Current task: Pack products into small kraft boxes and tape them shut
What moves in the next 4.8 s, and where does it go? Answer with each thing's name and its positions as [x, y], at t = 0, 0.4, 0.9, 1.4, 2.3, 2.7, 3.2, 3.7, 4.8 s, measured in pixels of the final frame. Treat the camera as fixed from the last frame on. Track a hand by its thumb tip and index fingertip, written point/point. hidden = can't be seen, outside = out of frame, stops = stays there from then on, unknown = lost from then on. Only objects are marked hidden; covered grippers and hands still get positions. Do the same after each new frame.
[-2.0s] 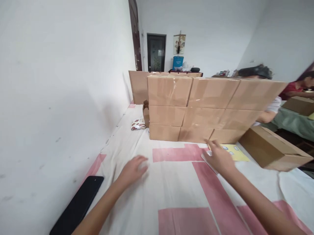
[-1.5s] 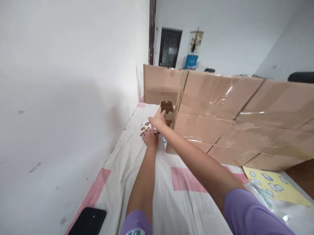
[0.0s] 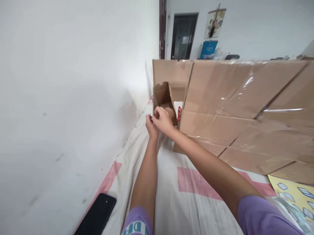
small kraft box: [165, 104] [168, 152] hidden hidden outside outside outside outside outside
white and brown snack packet: hidden [78, 165] hidden outside hidden hidden hidden hidden hidden
left hand: [153, 115]/[151, 115] [37, 201]/[44, 189] unknown
right hand: [154, 117]/[154, 117] [194, 201]/[210, 208] unknown

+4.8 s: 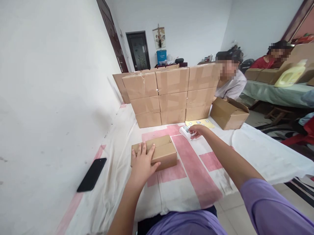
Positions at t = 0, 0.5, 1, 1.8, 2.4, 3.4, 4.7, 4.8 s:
left hand: [158, 162]/[154, 145] [158, 162]/[154, 145] [157, 162]/[153, 146] [158, 162]/[152, 146] [158, 161]/[153, 146] [158, 158]/[151, 149] [159, 162]/[154, 154] [159, 162]/[155, 154]
right hand: [186, 132]/[190, 132] [189, 130]/[192, 130] [190, 133]/[192, 134] [191, 136]/[192, 138] [191, 136]/[194, 138] [150, 146]/[157, 148] [152, 150]/[159, 153] [152, 150]/[159, 153]

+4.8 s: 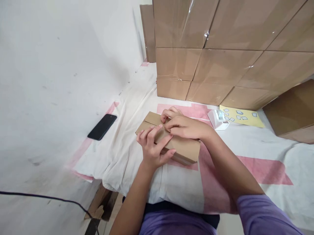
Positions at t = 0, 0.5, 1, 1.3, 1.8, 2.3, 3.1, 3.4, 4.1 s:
strip of clear tape: [164, 129] [169, 130] [170, 131] [174, 132] [175, 132] [173, 131] [175, 133] stops
left hand: [175, 150]/[172, 137] [174, 146]/[172, 137] [173, 145]/[172, 136] [172, 145]/[172, 138] [172, 145]/[172, 139] [173, 147]/[173, 143] [170, 155]/[173, 144] [169, 156]/[170, 145] [170, 154]/[169, 147]
right hand: [169, 130]/[178, 137] [171, 126]/[178, 134] [171, 121]/[177, 131] [172, 119]/[174, 129] [177, 121]/[172, 124] [173, 127]/[167, 122] [226, 99]/[222, 101] [229, 117]/[227, 115] [242, 106]/[238, 111]

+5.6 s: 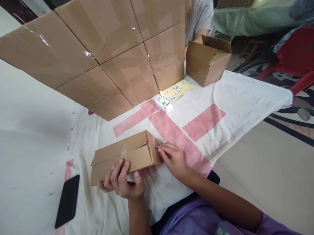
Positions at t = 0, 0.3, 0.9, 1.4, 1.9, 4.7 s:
small kraft box: [127, 157] [127, 157] [127, 156] [127, 156] [127, 155] [204, 65]
left hand: [135, 171]/[128, 163] [136, 171]/[128, 163] [134, 173]/[129, 163] [134, 173]/[130, 162] [134, 172]/[130, 161] [67, 122]/[71, 122]
right hand: [161, 150]/[155, 150] [160, 151]/[154, 150] [165, 162]/[156, 155] [166, 164]/[155, 152] [164, 162]/[155, 148] [67, 112]/[56, 98]

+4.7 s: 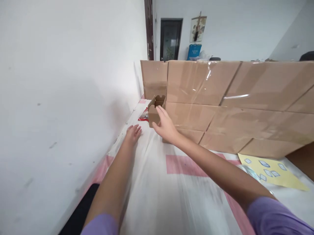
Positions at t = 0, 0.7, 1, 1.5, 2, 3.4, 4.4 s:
small kraft box: [156, 111] [151, 110] [138, 128] outside outside outside outside
red snack packet: [144, 117] [127, 126] [109, 136] hidden outside hidden hidden
right hand: [156, 124]/[157, 108] [141, 112]/[146, 111] [147, 137]/[152, 145] outside [272, 221]/outside [295, 193]/[285, 191] [258, 184]/[262, 183]

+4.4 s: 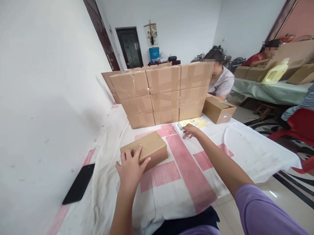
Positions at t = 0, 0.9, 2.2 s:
right hand: [181, 130]/[184, 128] [185, 132]/[187, 133] [181, 136]/[183, 138]

